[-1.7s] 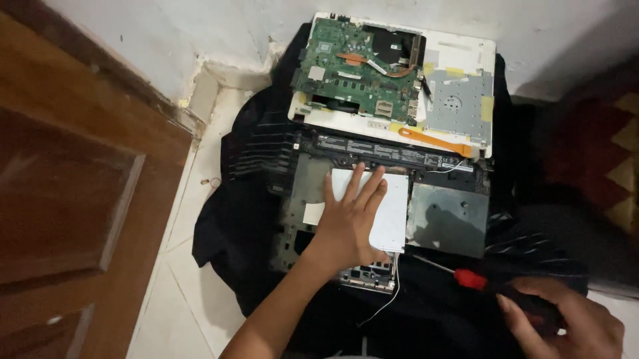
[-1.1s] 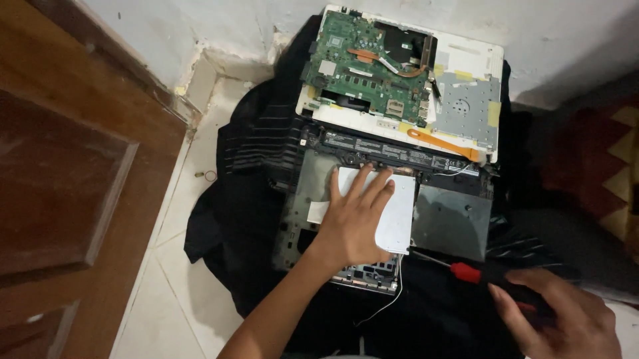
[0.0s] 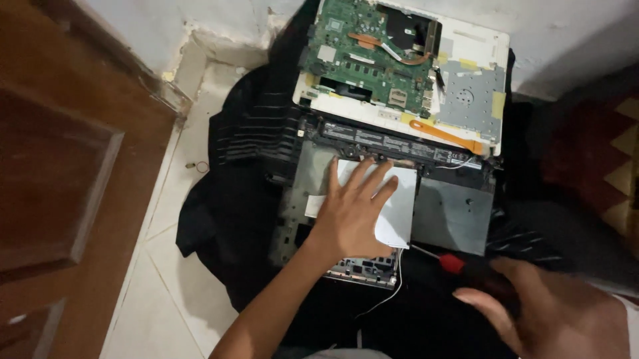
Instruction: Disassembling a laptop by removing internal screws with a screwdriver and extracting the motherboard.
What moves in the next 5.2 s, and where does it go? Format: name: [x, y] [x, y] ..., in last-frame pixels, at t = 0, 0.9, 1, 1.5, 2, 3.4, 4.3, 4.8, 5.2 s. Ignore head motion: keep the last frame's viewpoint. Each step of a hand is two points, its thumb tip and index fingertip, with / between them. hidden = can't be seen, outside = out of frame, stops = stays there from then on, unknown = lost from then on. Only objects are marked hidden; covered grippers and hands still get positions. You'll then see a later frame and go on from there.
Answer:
red and black screwdriver: [461, 267] [451, 251] [446, 253] [446, 259] [451, 255] [456, 262] [457, 257] stops
right hand: [457, 295]/[502, 264] [453, 274]/[482, 258] [455, 278]/[471, 254] [475, 296]/[458, 266] [461, 272]/[474, 251] [461, 291]/[469, 248] [477, 290]/[484, 250] [477, 279]/[483, 231] [480, 279]/[479, 242]

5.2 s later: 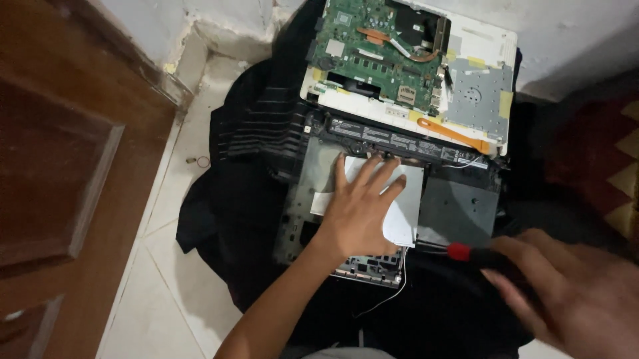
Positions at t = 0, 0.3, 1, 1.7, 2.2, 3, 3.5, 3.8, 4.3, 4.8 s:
right hand: [488, 278]/[488, 242] [485, 279]/[489, 248] [477, 267]/[505, 224] [494, 277]/[500, 223] [505, 275]/[494, 222] [501, 287]/[484, 234] [472, 302]/[470, 244] [502, 295]/[471, 236] [494, 289]/[479, 240] [489, 296]/[472, 247]

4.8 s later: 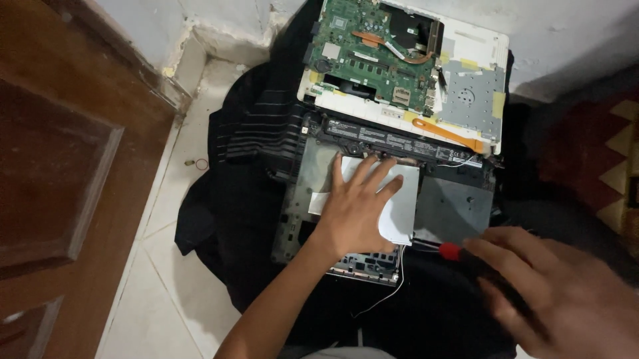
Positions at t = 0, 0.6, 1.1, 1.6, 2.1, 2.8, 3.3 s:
right hand: [484, 290]/[467, 242] [465, 282]/[461, 240] [469, 291]/[468, 244] [474, 280]/[481, 238] [480, 282]/[466, 244] [472, 273]/[500, 233] [493, 288]/[486, 237]

